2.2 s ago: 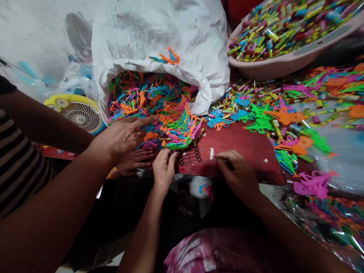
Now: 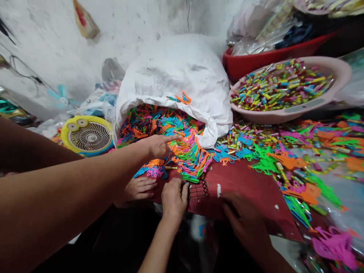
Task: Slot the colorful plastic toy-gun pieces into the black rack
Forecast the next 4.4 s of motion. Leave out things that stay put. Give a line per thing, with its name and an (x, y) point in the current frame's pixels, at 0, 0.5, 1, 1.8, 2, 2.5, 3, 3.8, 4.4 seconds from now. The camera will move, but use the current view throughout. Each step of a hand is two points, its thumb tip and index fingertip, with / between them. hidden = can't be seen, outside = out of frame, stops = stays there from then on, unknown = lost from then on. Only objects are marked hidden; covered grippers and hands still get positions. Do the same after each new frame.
black rack filled with colorful toy guns: (193, 168) (191, 165) (204, 161) (210, 161) (210, 161) (211, 167) (216, 165) (213, 167) (212, 166)
left hand: (186, 183)/(183, 190) (187, 184)/(182, 181) (215, 201)/(209, 187) (185, 172)/(186, 159) (184, 173)/(187, 161) (189, 184)/(191, 178) stops
right hand: (226, 204)/(221, 199) (221, 200)/(216, 194) (225, 185)/(220, 179) (236, 176)/(231, 173) (238, 174)/(234, 174) (244, 170)/(243, 173) (243, 170)/(241, 173) stops

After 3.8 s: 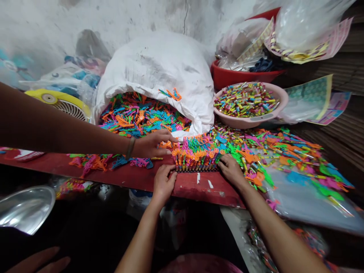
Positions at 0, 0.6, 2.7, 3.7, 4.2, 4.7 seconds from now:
left hand: (174, 172)/(177, 168) (174, 172)/(177, 168) (191, 187)/(197, 185) (177, 198)/(187, 213) (174, 196)/(190, 204) (175, 192)/(189, 194)
right hand: (218, 161)/(216, 164) (218, 161)/(216, 164) (223, 159)/(217, 154) (225, 171)/(220, 165) stops

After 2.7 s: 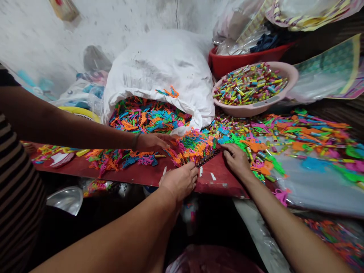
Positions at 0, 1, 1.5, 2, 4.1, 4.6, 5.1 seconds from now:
left hand: (193, 181)/(199, 178) (179, 191)/(188, 204) (177, 190)/(193, 196) (177, 185)/(191, 187) (190, 168)/(199, 176) (208, 256)/(206, 257) (190, 203)/(190, 198)
right hand: (225, 150)/(219, 147) (227, 162)/(222, 157) (227, 162)/(222, 158) (227, 162)/(222, 158) (221, 165)/(216, 162) (221, 166)/(214, 164) (221, 167)/(214, 165)

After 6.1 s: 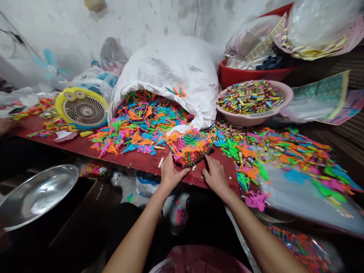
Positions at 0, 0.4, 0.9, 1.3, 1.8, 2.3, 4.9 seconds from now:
black rack filled with colorful toy guns: (191, 149) (200, 155) (201, 154) (205, 150) (203, 152) (202, 150) (220, 160)
left hand: (189, 169)/(176, 152) (197, 181)/(183, 166) (200, 186)/(197, 173) (212, 192)/(208, 173) (212, 198)/(212, 182) (209, 170)/(210, 165) (217, 187)/(214, 190)
right hand: (205, 168)/(204, 155) (209, 168)/(206, 155) (205, 160)/(203, 155) (219, 150)/(213, 149) (219, 149)/(215, 148) (220, 150)/(214, 148) (230, 156)/(226, 153)

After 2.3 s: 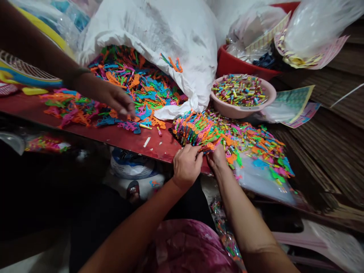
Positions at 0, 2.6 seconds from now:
black rack filled with colorful toy guns: (196, 132) (230, 139)
left hand: (200, 153)/(201, 148) (203, 169)/(199, 172)
right hand: (212, 135)/(205, 133) (219, 141)/(215, 139)

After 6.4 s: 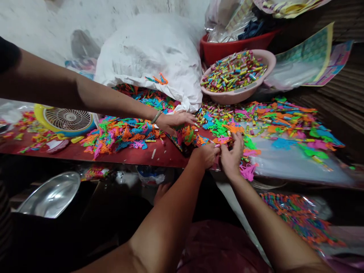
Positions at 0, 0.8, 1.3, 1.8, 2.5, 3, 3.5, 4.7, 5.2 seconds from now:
left hand: (214, 152)/(209, 152) (204, 150)/(203, 151) (208, 145)/(207, 145) unknown

